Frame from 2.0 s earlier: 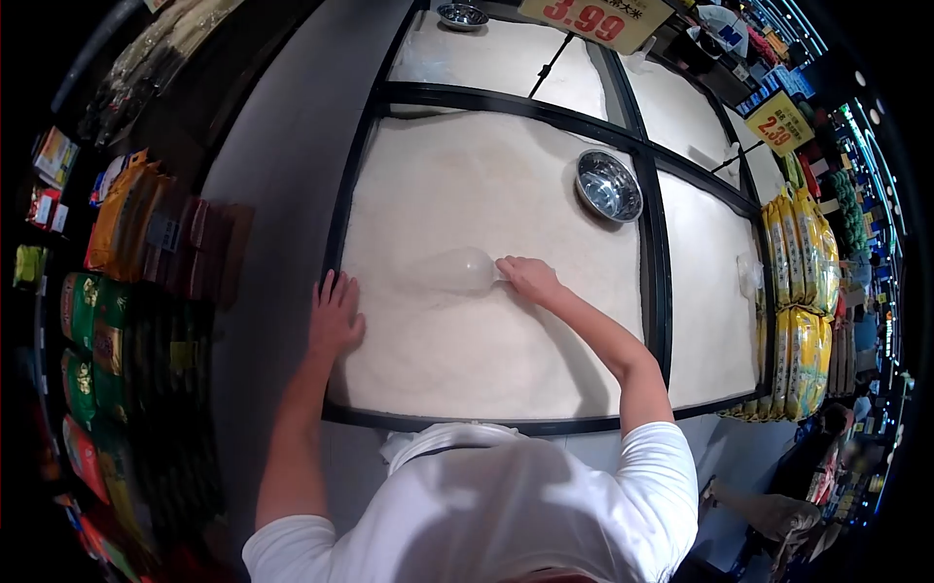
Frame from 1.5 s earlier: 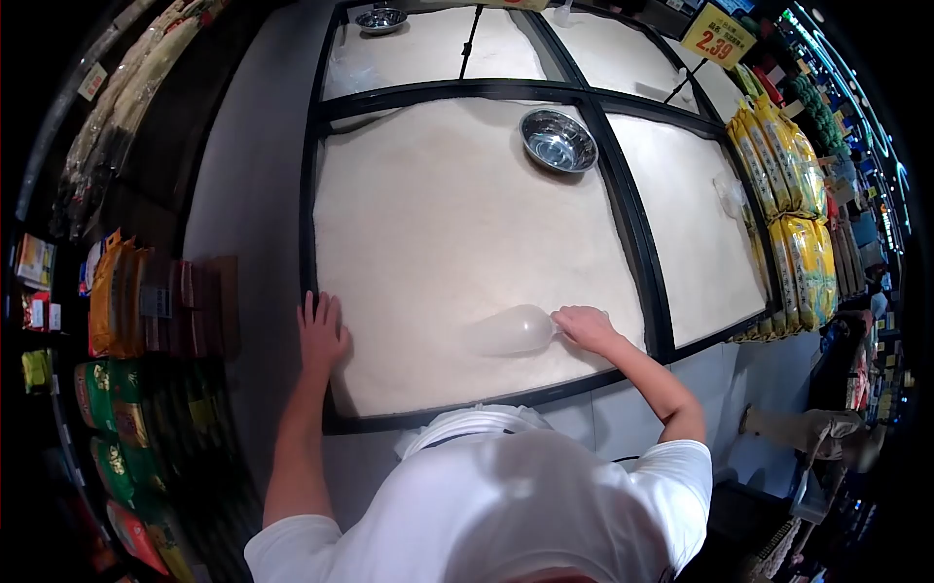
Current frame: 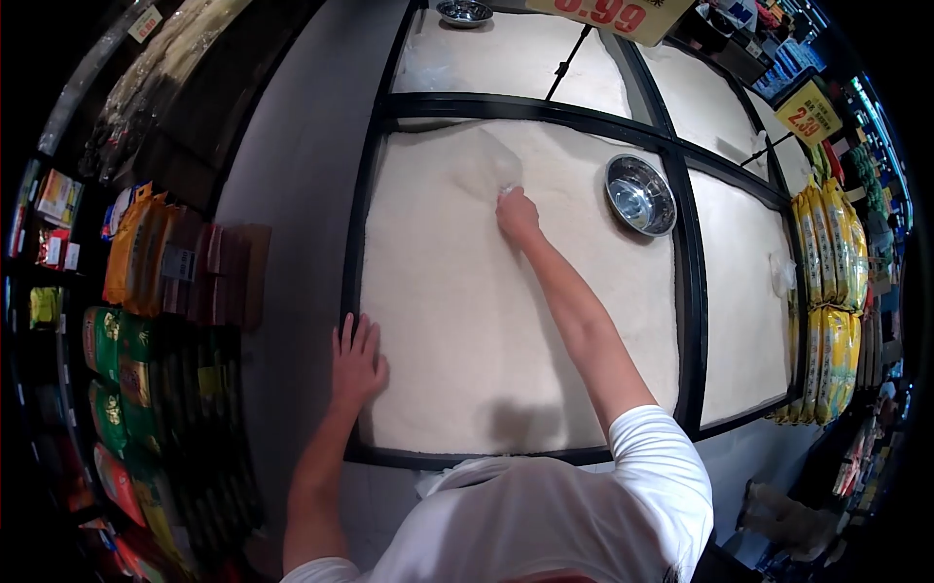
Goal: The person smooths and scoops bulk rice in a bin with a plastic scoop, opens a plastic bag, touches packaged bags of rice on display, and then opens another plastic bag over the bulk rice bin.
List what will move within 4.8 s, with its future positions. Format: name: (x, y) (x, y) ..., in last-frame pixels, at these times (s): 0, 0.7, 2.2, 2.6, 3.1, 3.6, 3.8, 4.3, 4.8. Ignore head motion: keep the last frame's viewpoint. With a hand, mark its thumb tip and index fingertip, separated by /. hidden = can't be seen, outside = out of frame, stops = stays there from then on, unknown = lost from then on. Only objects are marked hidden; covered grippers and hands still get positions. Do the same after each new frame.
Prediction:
clear plastic scoop: (504, 169) (466, 218) (533, 185) (489, 232) (619, 299) (626, 362) (529, 399) (556, 415) (655, 397)
right hand: (499, 194)/(512, 199) (483, 243)/(498, 236) (531, 215)/(545, 220) (493, 260)/(501, 266) (608, 324)/(600, 336) (611, 390)/(608, 401) (534, 429)/(536, 431) (565, 447)/(564, 456) (647, 419)/(641, 429)

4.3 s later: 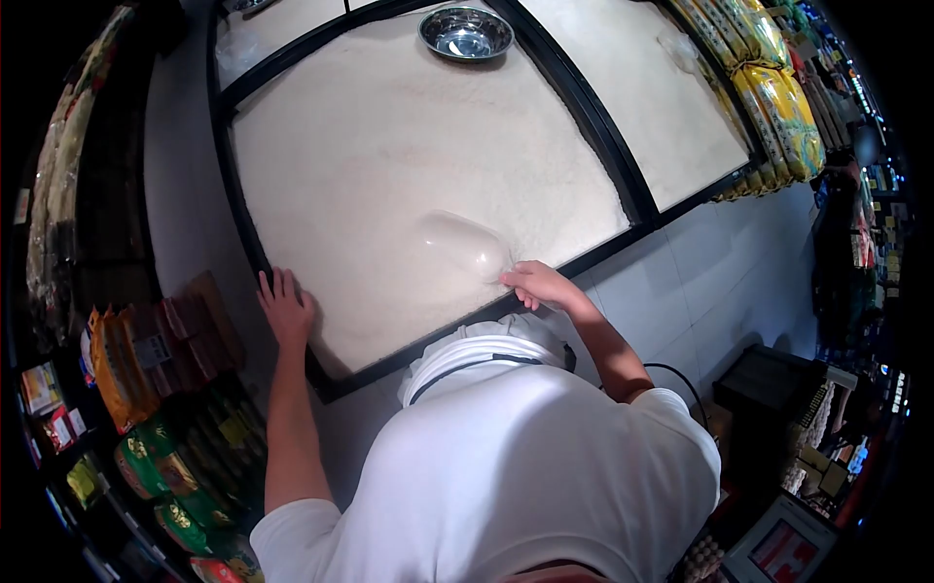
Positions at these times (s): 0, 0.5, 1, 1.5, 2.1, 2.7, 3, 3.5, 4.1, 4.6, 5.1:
clear plastic scoop: (474, 251) (577, 190) (377, 270) (461, 186) (411, 195) (308, 219) (384, 179) (380, 175) (455, 137) (535, 156) (540, 159)
right hand: (501, 277)/(511, 289) (582, 215)/(584, 230) (406, 283)/(421, 291) (480, 209)/(487, 223) (421, 220)/(428, 234) (326, 236)/(341, 243) (399, 203)/(407, 216) (393, 206)/(401, 219) (469, 166)/(479, 174) (543, 171)/(556, 159) (310, 170)/(309, 167)

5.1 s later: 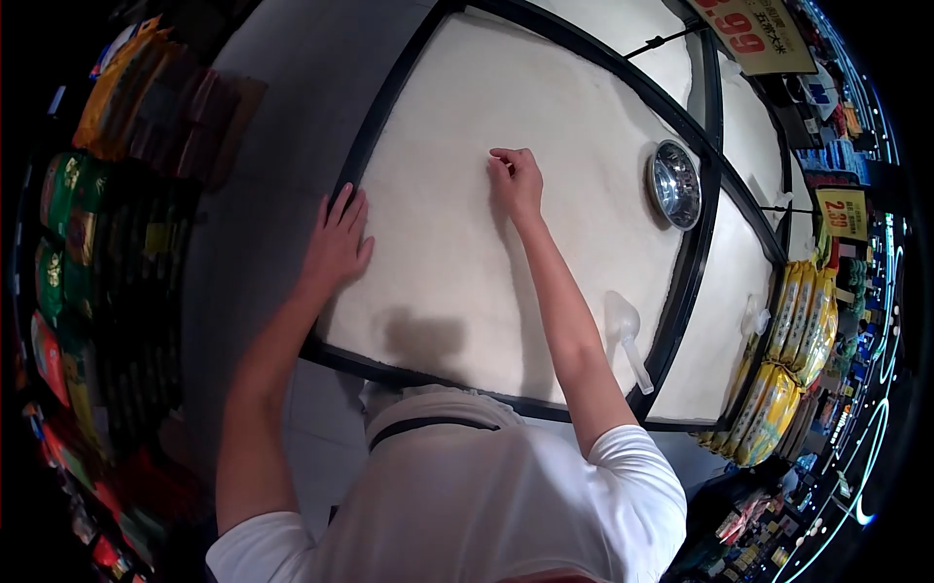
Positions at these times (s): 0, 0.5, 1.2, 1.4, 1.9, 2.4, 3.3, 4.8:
left hand: (370, 238)/(364, 198) (371, 237)/(365, 198) (371, 238)/(365, 198) (370, 238)/(364, 199) (371, 238)/(365, 198) (370, 239)/(364, 199) (372, 242)/(370, 204) (374, 267)/(371, 261)
right hand: (494, 160)/(494, 155) (480, 154)/(484, 148) (499, 169)/(501, 160) (482, 154)/(488, 148) (492, 162)/(493, 160) (511, 184)/(506, 177) (567, 322)/(563, 316) (583, 485)/(579, 476)

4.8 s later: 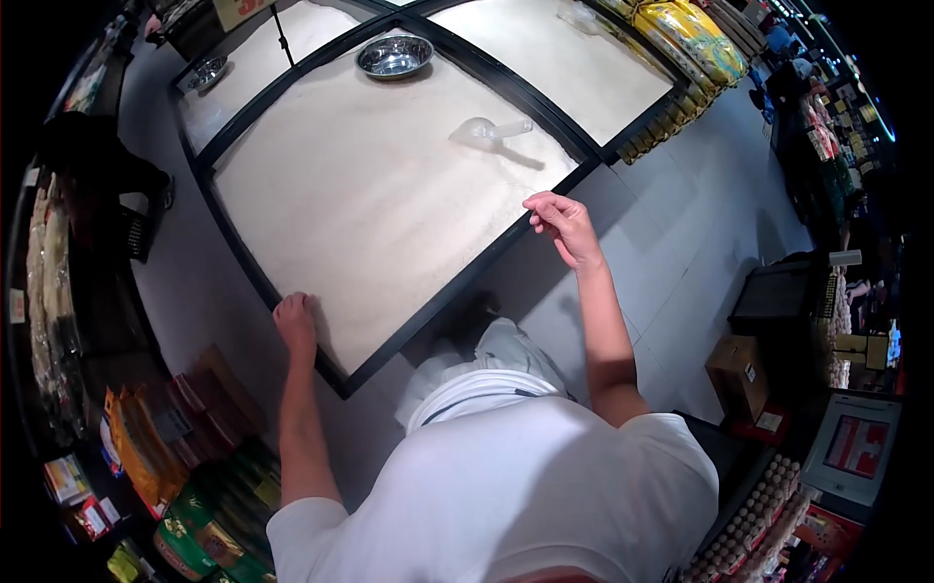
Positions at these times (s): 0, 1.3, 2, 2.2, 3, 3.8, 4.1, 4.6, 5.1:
left hand: (308, 297)/(304, 298) (497, 179)/(489, 178) (621, 125)/(620, 119) (629, 114)/(628, 107) (622, 112)/(600, 108) (620, 111)/(606, 114) stops
right hand: (537, 204)/(527, 206) (711, 221)/(709, 224) (739, 164)/(739, 161) (737, 156)/(738, 155) (741, 104)/(738, 105) (807, 78)/(803, 88) (808, 81)/(802, 90) (809, 81)/(804, 91) (679, 62)/(674, 55)

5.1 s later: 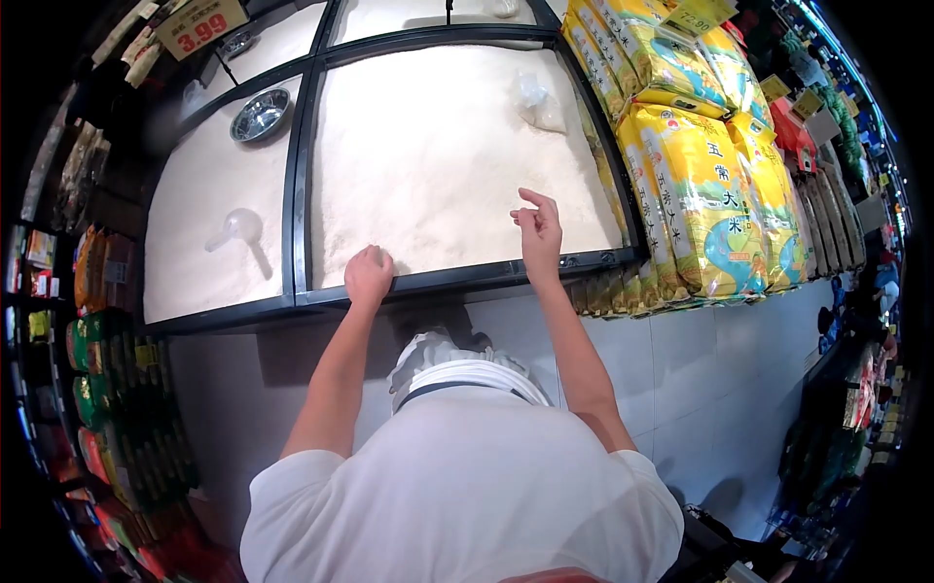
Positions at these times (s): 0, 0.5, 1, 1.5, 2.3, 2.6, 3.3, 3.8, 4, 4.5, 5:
clear plastic scoop: (239, 226) (239, 226) (239, 226) (238, 224) (215, 205) (263, 143) (545, 159) (548, 178) (544, 179) (552, 168) (552, 168)
clear plastic bag with label: (539, 103) (539, 103) (539, 103) (539, 103) (539, 103) (539, 103) (539, 103) (539, 103) (539, 103) (528, 98) (535, 73)
left hand: (385, 256)/(376, 251) (373, 255)/(371, 252) (280, 241)/(259, 254) (212, 225)/(201, 235) (196, 209)/(191, 208) (232, 177)/(219, 172) (543, 234)/(541, 191) (482, 205)/(477, 192) (479, 209)/(471, 204) (477, 215)/(469, 208) (488, 179)/(480, 167)
right hand: (522, 209)/(520, 193) (492, 246)/(496, 253) (525, 220)/(515, 221) (523, 218)/(520, 221) (519, 217)/(511, 225) (512, 223)/(508, 219) (520, 196)/(514, 204) (549, 225)/(553, 226) (538, 204)/(542, 206) (528, 107)/(536, 94) (538, 60)/(534, 60)

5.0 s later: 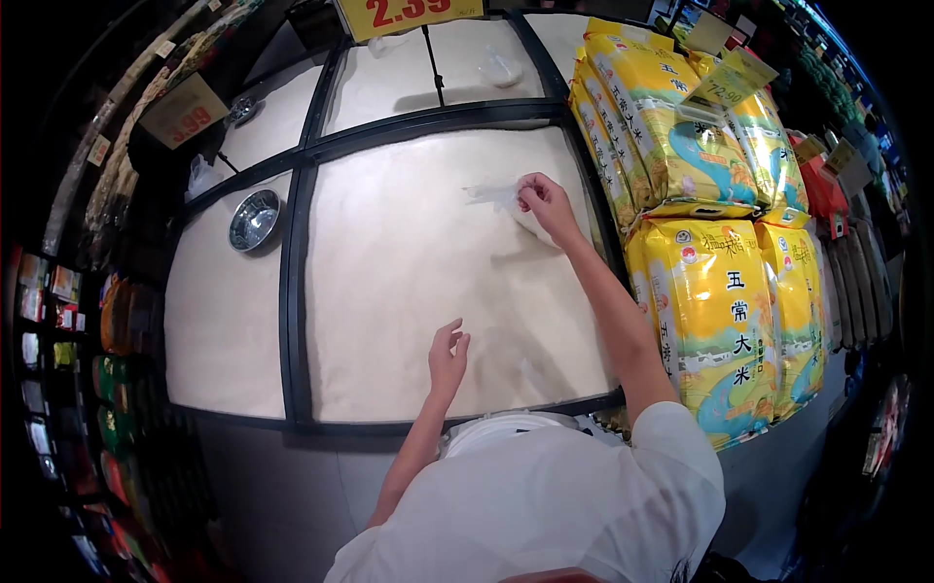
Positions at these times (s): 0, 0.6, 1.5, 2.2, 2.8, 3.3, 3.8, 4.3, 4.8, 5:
clear plastic bag with label: (520, 204) (445, 297) (520, 297) (509, 310) (496, 311) (511, 319) (553, 314) (550, 319) (563, 302) (558, 294)
left hand: (467, 337)/(460, 321) (462, 314)/(442, 305) (481, 311)/(483, 295) (468, 340)/(450, 307) (513, 342)/(462, 312) (471, 331)/(465, 309) (511, 295)/(515, 284) (513, 274)/(512, 270) (498, 246)/(496, 245) (488, 239)/(485, 238)
right hand: (522, 190)/(517, 189) (469, 264)/(458, 261) (553, 315)/(557, 279) (490, 325)/(481, 316) (482, 325)/(468, 316) (544, 307)/(533, 293) (589, 328)/(589, 321) (602, 330)/(603, 330) (637, 322)/(644, 319) (635, 323)/(641, 316)

